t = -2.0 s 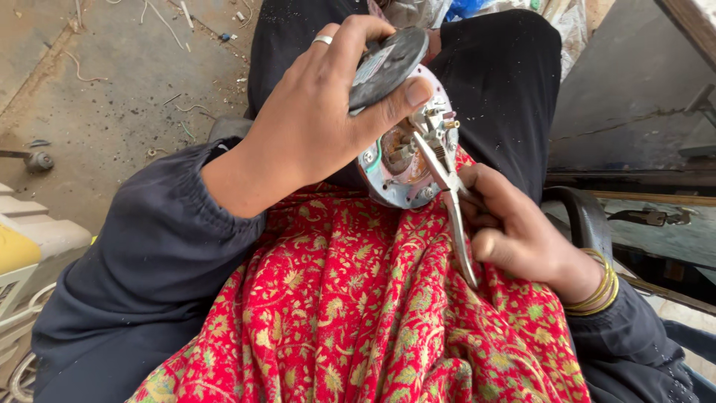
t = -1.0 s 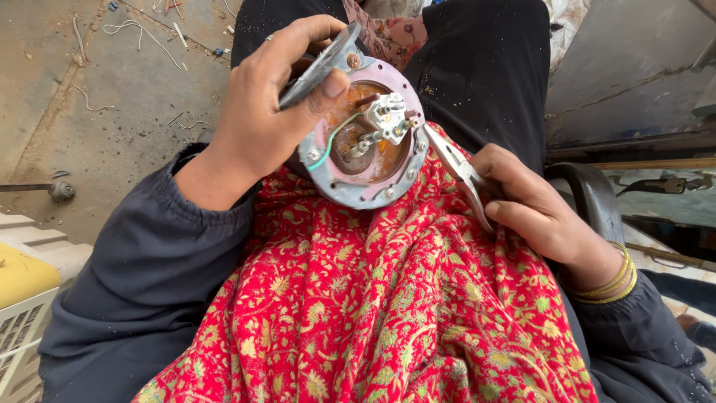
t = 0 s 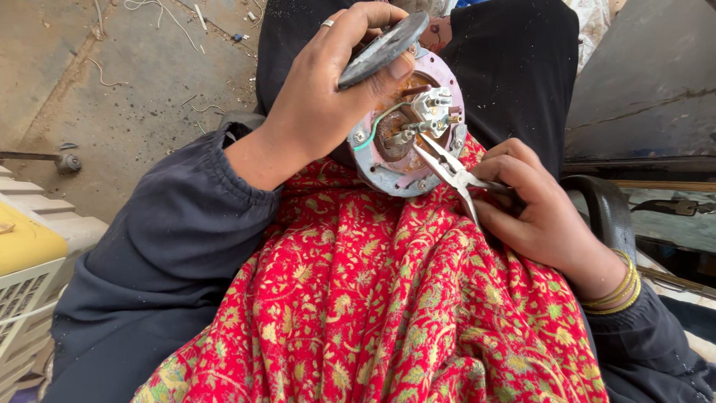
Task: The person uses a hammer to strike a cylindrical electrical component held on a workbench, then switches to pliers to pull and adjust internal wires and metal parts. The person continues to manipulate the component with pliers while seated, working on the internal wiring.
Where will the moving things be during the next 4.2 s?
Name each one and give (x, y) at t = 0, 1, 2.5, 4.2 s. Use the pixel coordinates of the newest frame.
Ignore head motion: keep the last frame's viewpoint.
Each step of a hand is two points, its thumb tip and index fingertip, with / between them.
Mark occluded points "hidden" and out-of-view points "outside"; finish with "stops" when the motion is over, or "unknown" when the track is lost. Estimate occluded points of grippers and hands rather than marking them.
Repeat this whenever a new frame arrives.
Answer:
round electrical appliance with dark lid: (405, 121) (406, 101) (345, 77) (394, 122)
silver long-nose pliers: (460, 179) (447, 153) (397, 74) hidden
left hand: (410, 69)/(396, 31) (400, 54)/(374, 9) outside (410, 82)/(384, 30)
right hand: (472, 207)/(472, 181) (446, 219)/(462, 164) (427, 93)/(424, 61) outside

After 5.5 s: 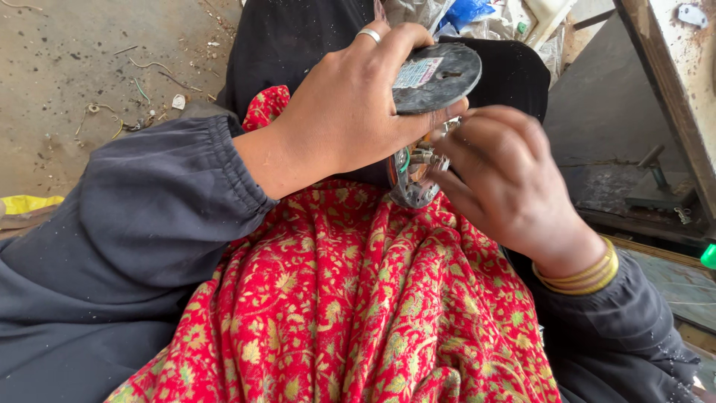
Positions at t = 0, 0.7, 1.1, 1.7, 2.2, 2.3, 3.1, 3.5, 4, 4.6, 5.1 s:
round electrical appliance with dark lid: (416, 143) (410, 136) (406, 140) (410, 137) (407, 132) (407, 131) (405, 119) (405, 126) (408, 122) (406, 130) (400, 135)
silver long-nose pliers: hidden (713, 42) (713, 42) (713, 42) (713, 42) (713, 42) (713, 42) (713, 42) (713, 42) (707, 11) outside
left hand: (456, 110)/(426, 30) (439, 105)/(418, 36) (443, 109)/(419, 38) (448, 92)/(411, 39) (452, 81)/(410, 32) (450, 79)/(407, 33) (441, 62)/(398, 26) (441, 75)/(404, 28) (440, 73)/(407, 29) (422, 91)/(390, 40) (420, 92)/(389, 34)
right hand: (438, 171)/(439, 146) (438, 175)/(431, 149) (446, 186)/(430, 156) (441, 180)/(432, 150) (438, 177)/(432, 147) (437, 170)/(430, 143) (427, 140)/(421, 126) (427, 144)/(432, 128) (424, 135)/(429, 124) (683, 2)/(679, 2) outside

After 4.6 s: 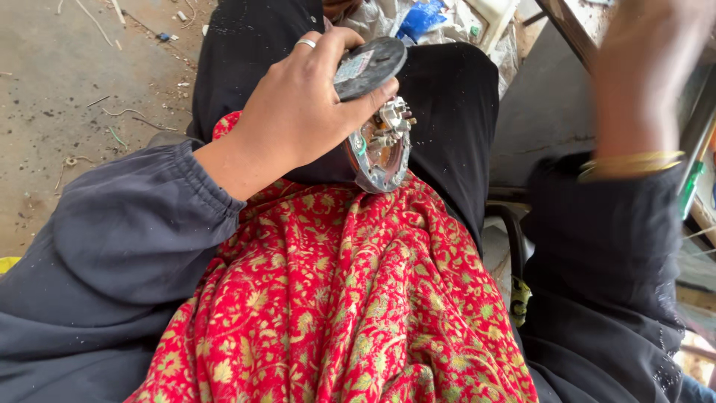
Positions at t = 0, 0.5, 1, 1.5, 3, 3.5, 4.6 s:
silver long-nose pliers: (635, 11) (638, 0) (462, 180) (429, 171) (426, 165) (429, 165) (421, 177)
left hand: (389, 92)/(357, 45) (386, 92)/(355, 39) (402, 92)/(364, 36) (394, 85)/(362, 34) (370, 77)/(343, 34) (385, 81)/(361, 37) (381, 73)/(347, 29)
right hand: (621, 5)/(618, 5) (669, 7)/outside (458, 220)/(452, 184) (414, 209)/(409, 176) (413, 168)/(417, 134) (415, 173)/(421, 150) (395, 211)/(400, 164)

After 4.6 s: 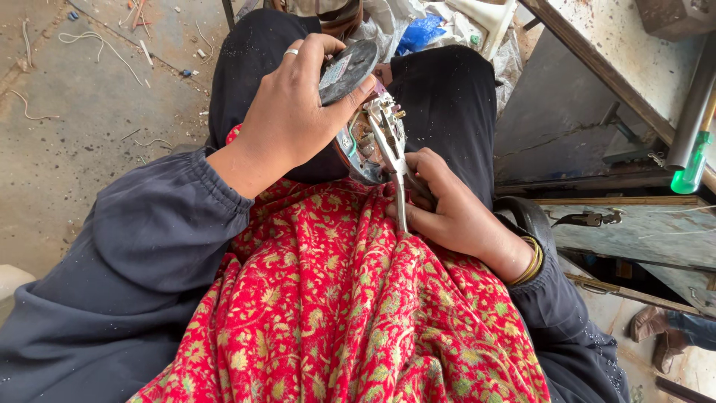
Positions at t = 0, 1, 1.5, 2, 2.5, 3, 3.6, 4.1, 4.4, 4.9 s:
round electrical appliance with dark lid: (366, 127) (343, 118) (342, 110) (344, 110) (342, 105) (350, 110) (361, 123) (359, 123) (358, 116) (367, 132)
silver long-nose pliers: (398, 166) (387, 142) (381, 159) (383, 157) (391, 142) (395, 138) (406, 140) (405, 150) (406, 150) (414, 150)
left hand: (370, 85)/(338, 50) (337, 66)/(307, 46) (331, 62)/(302, 45) (333, 65)/(304, 42) (328, 59)/(301, 40) (341, 67)/(312, 36) (359, 82)/(335, 45) (357, 80)/(338, 46) (354, 74)/(324, 44) (366, 95)/(348, 57)
right hand: (392, 212)/(394, 169) (406, 170)/(386, 146) (390, 184)/(376, 162) (375, 196)/(391, 171) (392, 158)/(404, 142) (395, 155)/(403, 133) (404, 156)/(409, 128) (408, 162)/(417, 142) (409, 166)/(416, 141) (414, 159)/(416, 135)

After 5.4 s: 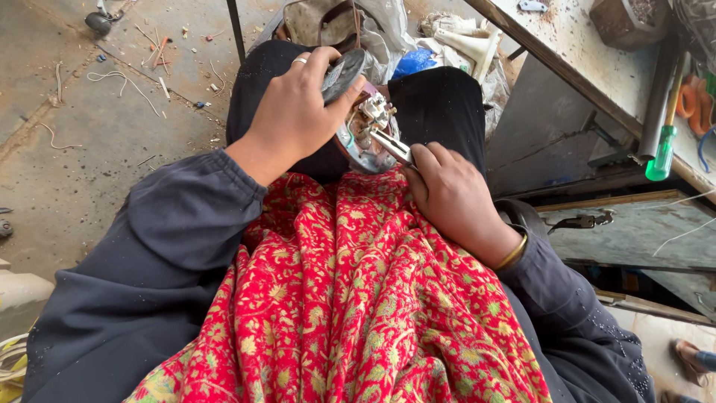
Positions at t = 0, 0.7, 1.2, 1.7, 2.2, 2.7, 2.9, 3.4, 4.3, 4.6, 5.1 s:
round electrical appliance with dark lid: (365, 123) (354, 135) (357, 136) (359, 138) (361, 142) (364, 143) (364, 141) (367, 136) (366, 134) (364, 138) (362, 138)
silver long-nose pliers: (405, 153) (510, 6) (491, 18) stops
left hand: (362, 86)/(338, 59) (354, 104)/(327, 75) (368, 103)/(339, 67) (371, 107)/(341, 67) (376, 106)/(343, 69) (381, 108)/(346, 65) (384, 103)/(346, 65) (381, 102)/(346, 66) (376, 102)/(343, 68) (372, 108)/(341, 73) (372, 109)/(339, 72)
right hand: (409, 173)/(415, 155) (512, 19)/outside (376, 149)/(375, 133) (377, 155)/(367, 136) (376, 154)/(368, 139) (384, 162)/(374, 145) (376, 158)/(368, 138) (383, 155)/(376, 140) (382, 150)/(376, 135) (379, 155)/(376, 139) (378, 155)/(368, 136)

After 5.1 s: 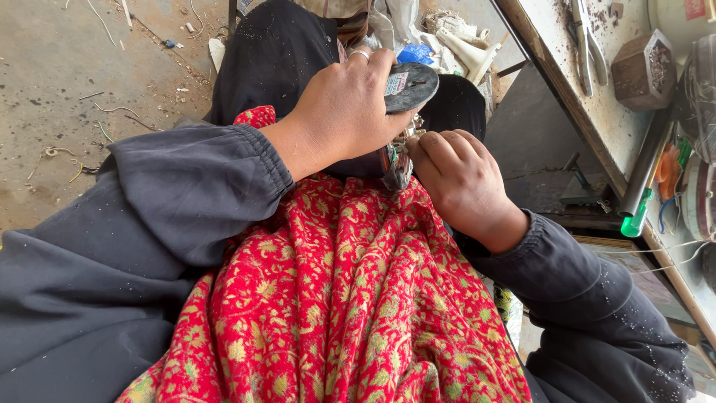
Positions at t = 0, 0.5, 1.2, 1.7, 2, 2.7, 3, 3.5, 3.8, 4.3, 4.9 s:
round electrical appliance with dark lid: (395, 140) (393, 144) (397, 144) (386, 141) (376, 143) (382, 135) (381, 131) (382, 131) (382, 131) (382, 127) (387, 136)
silver long-nose pliers: (585, 39) (585, 39) (585, 39) (585, 39) (582, 33) (442, 174) (414, 179) (413, 176) (413, 173) (435, 166) (437, 177)
left hand: (413, 110)/(385, 61) (412, 111)/(387, 58) (417, 115)/(389, 63) (400, 112)/(378, 56) (382, 112)/(359, 62) (389, 107)/(367, 54) (391, 102)/(369, 53) (389, 101)/(367, 56) (390, 101)/(367, 55) (387, 96)/(363, 54) (396, 107)/(368, 65)
right hand: (415, 164)/(409, 143) (408, 163)/(403, 148) (469, 117)/(479, 102) (435, 146)/(424, 137) (586, 45)/(583, 29) (441, 198)/(449, 172) (398, 215)/(406, 187) (385, 223)/(396, 178) (384, 220)/(397, 180) (414, 187)/(421, 158) (414, 193)/(425, 166)

